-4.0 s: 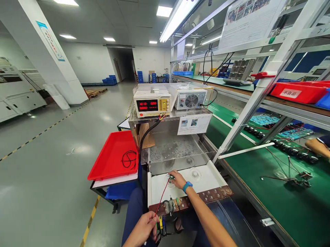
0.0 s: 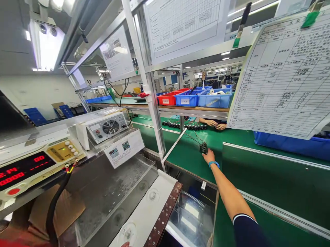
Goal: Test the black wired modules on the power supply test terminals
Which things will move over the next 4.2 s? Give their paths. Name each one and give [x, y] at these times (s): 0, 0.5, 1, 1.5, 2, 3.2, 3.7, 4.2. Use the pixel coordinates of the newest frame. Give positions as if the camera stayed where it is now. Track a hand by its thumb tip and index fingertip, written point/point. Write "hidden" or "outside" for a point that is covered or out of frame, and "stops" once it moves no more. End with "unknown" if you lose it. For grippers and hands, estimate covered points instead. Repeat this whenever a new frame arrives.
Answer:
black module with red wire: hidden hidden [228, 171] [128, 236] [121, 246] [127, 238] [126, 240] [125, 242]
right hand: [203, 153]/[207, 148] [299, 190]/[320, 187] [225, 173]/[225, 166] [129, 245]/[120, 234] [133, 236]/[122, 246] [130, 240]/[122, 240] stops

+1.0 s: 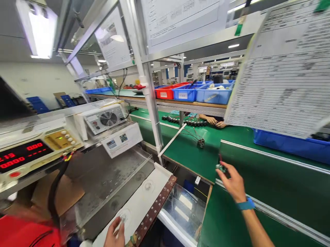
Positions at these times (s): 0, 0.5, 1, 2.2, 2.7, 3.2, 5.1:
black module with red wire: [221, 168] [121, 220] [116, 228] [121, 221] [120, 222] [119, 224] hidden
left hand: [121, 219]/[120, 217] outside/[99, 246] outside [129, 230]/[129, 236] [131, 228]/[129, 237] [131, 227]/[128, 239] unknown
right hand: [219, 169]/[220, 162] [122, 228]/[114, 218] [127, 220]/[117, 228] [125, 223]/[118, 223] [124, 224]/[118, 223] [125, 225]/[117, 224] [324, 217]/outside

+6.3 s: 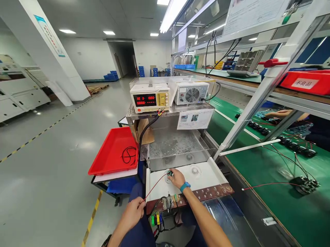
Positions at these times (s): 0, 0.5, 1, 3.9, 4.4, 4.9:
black module with red wire: [170, 174] [170, 175] [171, 175] [307, 183] hidden hidden
left hand: [146, 200]/[144, 208] [173, 202]/[174, 214] [178, 185]/[176, 186] unknown
right hand: [169, 177]/[169, 172] [169, 179]/[170, 174] [170, 178]/[170, 174] [300, 184]/[310, 184] unknown

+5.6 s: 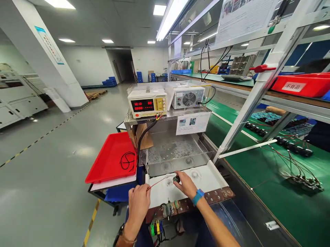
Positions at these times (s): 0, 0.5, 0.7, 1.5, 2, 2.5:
black module with red wire: [177, 179] [168, 180] stops
left hand: [148, 188]/[150, 190] [157, 212]/[158, 216] [165, 207]/[166, 220] [179, 192]/[174, 196] [179, 192]/[174, 199] [180, 194]/[174, 199]
right hand: [175, 183]/[173, 174] [167, 182]/[167, 179] stops

